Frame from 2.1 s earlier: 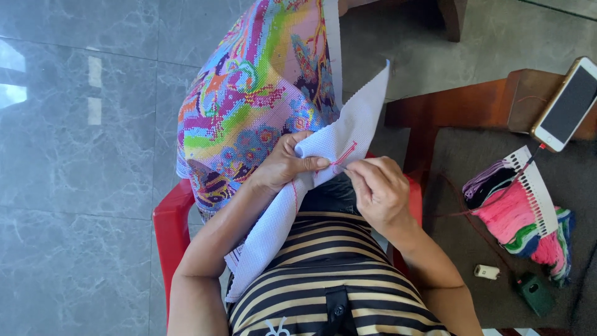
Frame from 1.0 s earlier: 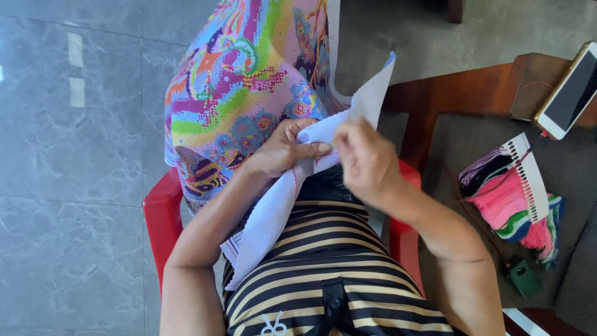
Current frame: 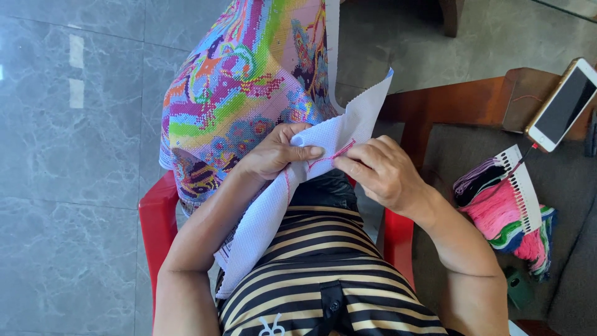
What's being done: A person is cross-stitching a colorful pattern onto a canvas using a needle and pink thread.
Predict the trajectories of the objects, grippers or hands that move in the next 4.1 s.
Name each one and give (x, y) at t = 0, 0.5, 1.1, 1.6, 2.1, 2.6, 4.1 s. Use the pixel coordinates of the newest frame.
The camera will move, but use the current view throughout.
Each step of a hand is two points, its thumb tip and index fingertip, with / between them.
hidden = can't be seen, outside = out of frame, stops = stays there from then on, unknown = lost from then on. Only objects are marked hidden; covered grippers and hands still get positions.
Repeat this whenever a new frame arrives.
needle with pink thread: (334, 159) (332, 191) (339, 159) (337, 158) (335, 156) (332, 155) (333, 149)
right hand: (347, 162)/(332, 161) (334, 209)/(318, 212) (347, 165)/(342, 162) (342, 158)/(340, 156) (343, 158)/(338, 156) (339, 157)/(333, 157) (330, 134)/(335, 144)

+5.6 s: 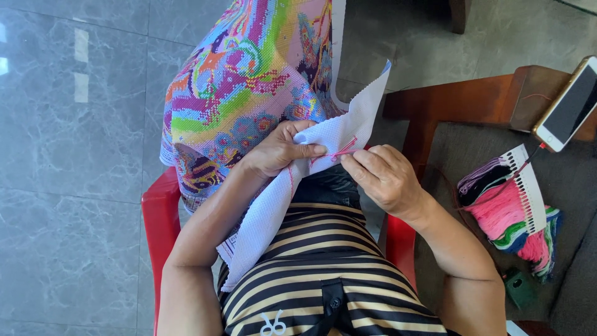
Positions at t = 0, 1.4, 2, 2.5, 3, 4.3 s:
colorful cross-stitch canvas: (263, 114) (292, 117) (258, 121) stops
needle with pink thread: (340, 155) (354, 148) (312, 148) (286, 174) (314, 180) (349, 198)
small black thread snips: outside outside outside (558, 64) hidden (596, 121)
left hand: (326, 151)/(327, 139) (347, 165)/(361, 145) (314, 160)/(314, 161) (265, 159)/(258, 168) (305, 152)/(308, 153) (353, 190)/(350, 196)
right hand: (350, 165)/(339, 159) (368, 142)/(359, 150) (329, 149)/(332, 134) (549, 77)/(569, 63) unknown

